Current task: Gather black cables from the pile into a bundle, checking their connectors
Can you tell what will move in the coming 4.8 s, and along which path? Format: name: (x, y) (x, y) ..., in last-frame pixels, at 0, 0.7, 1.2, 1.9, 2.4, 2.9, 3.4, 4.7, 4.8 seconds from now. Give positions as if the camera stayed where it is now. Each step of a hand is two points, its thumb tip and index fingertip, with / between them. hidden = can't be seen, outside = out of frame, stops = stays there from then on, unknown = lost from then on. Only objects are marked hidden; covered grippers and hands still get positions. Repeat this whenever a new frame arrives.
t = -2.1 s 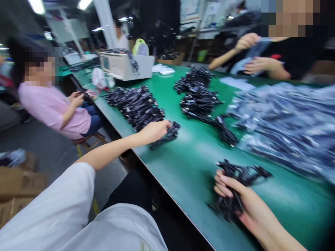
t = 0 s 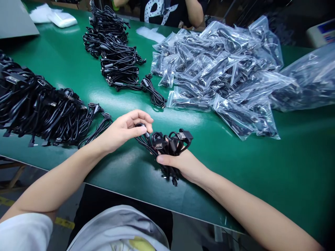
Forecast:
bundle of black cables: (167, 151) (172, 147) (172, 147) (194, 133) (189, 131) (194, 131) (191, 132) (188, 133) (186, 133)
coiled black cable: (149, 143) (156, 144) (158, 143) (181, 131) (176, 128) (175, 124) (177, 128) (175, 130) (173, 131)
left hand: (150, 129)/(152, 124) (149, 117)/(155, 123) (148, 116)/(154, 122) (165, 161)/(162, 152) (169, 157)/(166, 153) (166, 156)/(161, 150) (165, 159)/(160, 153) stops
right hand: (154, 159)/(151, 148) (162, 148)/(160, 150) (160, 148)/(160, 149) (179, 129)/(176, 128) (176, 130)/(177, 128) (178, 133)/(180, 126) (176, 133)/(172, 129) (175, 132)/(172, 129) (174, 131)/(172, 129)

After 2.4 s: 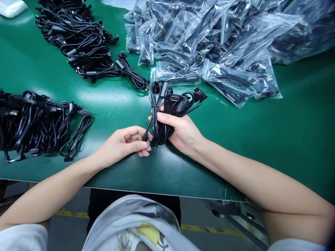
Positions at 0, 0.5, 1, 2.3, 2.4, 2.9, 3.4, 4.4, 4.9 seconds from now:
bundle of black cables: (170, 112) (173, 109) (172, 111) (169, 114) (168, 114) (164, 115) (155, 119) (105, 26) (121, 70)
coiled black cable: (155, 112) (153, 106) (157, 111) (155, 114) (154, 115) (151, 117) (145, 119) hidden hidden
coiled black cable: (131, 72) (131, 72) (131, 72) (131, 72) (131, 72) (131, 72) (131, 72) (131, 72) (124, 72)
left hand: (152, 145)/(151, 141) (150, 144)/(145, 139) (150, 148)/(145, 143) (150, 149)/(145, 143) (150, 149)/(146, 143) (149, 150)/(145, 145) (145, 152)/(139, 147) (138, 140)/(139, 136) (141, 148)/(141, 145)
right hand: (154, 113)/(157, 111) (156, 116)/(157, 108) (153, 117)/(150, 113) (152, 116)/(151, 113) (152, 115)/(153, 113) (149, 116)/(152, 114) (145, 116)/(144, 114) (117, 55)/(116, 40) (132, 82)/(130, 69)

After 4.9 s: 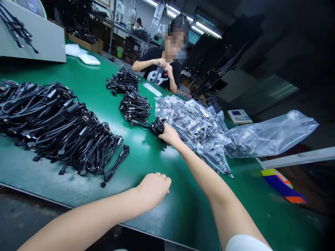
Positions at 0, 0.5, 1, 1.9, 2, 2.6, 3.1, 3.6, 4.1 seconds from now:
bundle of black cables: (158, 128) (142, 84) (134, 94) hidden hidden hidden hidden hidden hidden
coiled black cable: (116, 165) (116, 165) (116, 165) (170, 170) (167, 173) (165, 175) (168, 173) stops
left hand: (167, 191)/(165, 187) (166, 193)/(165, 189) (167, 189)/(163, 185) (174, 171)/(164, 168) (176, 176)/(167, 171) (176, 173)/(166, 172) (171, 173)/(168, 164) (172, 172)/(174, 162) (172, 172)/(174, 164)
right hand: (160, 137)/(161, 129) (145, 92)/(144, 83) (141, 99)/(140, 88) (180, 186)/(172, 188) (180, 189)/(174, 193) (176, 188)/(177, 189) (178, 188)/(177, 189) (178, 190)/(177, 191) (176, 190)/(174, 191)

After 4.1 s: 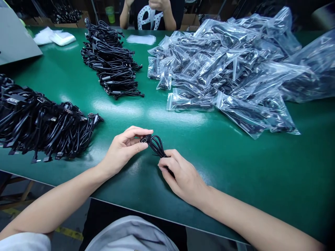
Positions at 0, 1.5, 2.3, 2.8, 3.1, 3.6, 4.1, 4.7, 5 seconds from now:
coiled black cable: (158, 147) (165, 138) (180, 138) (190, 143) (188, 149) (184, 156) (177, 159) (175, 151) (178, 150)
coiled black cable: hidden hidden hidden hidden (115, 132) (160, 152) (157, 148) (154, 146) (156, 145)
left hand: (149, 145)/(152, 133) (175, 187)/(166, 174) (172, 174)/(167, 168) (111, 138)/(107, 126) (111, 140)/(113, 135) (161, 150)/(158, 138) (149, 136)/(148, 129) (152, 146)/(149, 133) (150, 146)/(154, 135)
right hand: (165, 165)/(159, 167) (167, 150)/(169, 135) (180, 149)/(181, 147) (177, 136)/(181, 144) (167, 145)/(166, 148) (159, 153)/(158, 160) (157, 158)/(162, 164) (158, 156)/(158, 159) (161, 155)/(161, 156)

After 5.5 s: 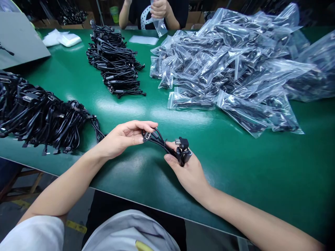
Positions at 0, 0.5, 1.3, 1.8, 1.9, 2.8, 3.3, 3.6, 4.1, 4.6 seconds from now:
coiled black cable: (182, 151) (180, 154) (177, 157) (182, 153) (182, 153) (172, 167) (173, 168) (179, 154) (198, 156) (198, 151)
coiled black cable: (158, 141) (157, 139) (155, 141) (156, 143) (156, 143) (154, 151) (151, 152) (157, 143) (185, 144) (184, 144)
left hand: (147, 140)/(151, 132) (146, 141)/(151, 123) (146, 137)/(151, 129) (146, 134)/(154, 132) (147, 134)/(153, 133) (151, 139)/(151, 137) (150, 132)/(151, 143) (147, 135)/(155, 131) (166, 173)/(164, 161) (166, 170)/(170, 159)
right hand: (164, 153)/(162, 145) (166, 155)/(165, 155) (169, 156)/(163, 150) (166, 153)/(165, 155) (166, 154)/(165, 156) (175, 161)/(162, 153) (176, 164)/(161, 157) (164, 157)/(161, 156) (177, 147)/(174, 145) (176, 146)/(176, 145)

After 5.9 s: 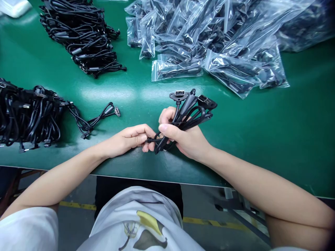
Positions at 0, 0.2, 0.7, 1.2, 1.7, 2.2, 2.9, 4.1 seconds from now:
coiled black cable: (188, 122) (188, 123) (192, 127) (191, 106) (171, 125) (163, 136) (162, 137) (162, 143)
coiled black cable: (175, 119) (175, 119) (177, 121) (179, 105) (162, 126) (155, 136) (154, 136) (154, 141)
coiled black cable: (101, 118) (101, 118) (101, 118) (107, 112) (143, 129) (149, 138) (151, 142) (152, 145)
left hand: (149, 137)/(155, 141) (149, 137)/(155, 141) (150, 137)/(153, 143) (117, 114)/(113, 102) (136, 117)/(129, 116) (139, 122)/(140, 121) (132, 118)/(134, 103) (132, 126)/(137, 114)
right hand: (156, 127)/(165, 129) (155, 128)/(166, 130) (150, 135)/(165, 135) (166, 106)/(168, 105) (146, 128)/(140, 122) (140, 140)/(142, 141) (143, 143)/(141, 146) (145, 144)/(142, 150)

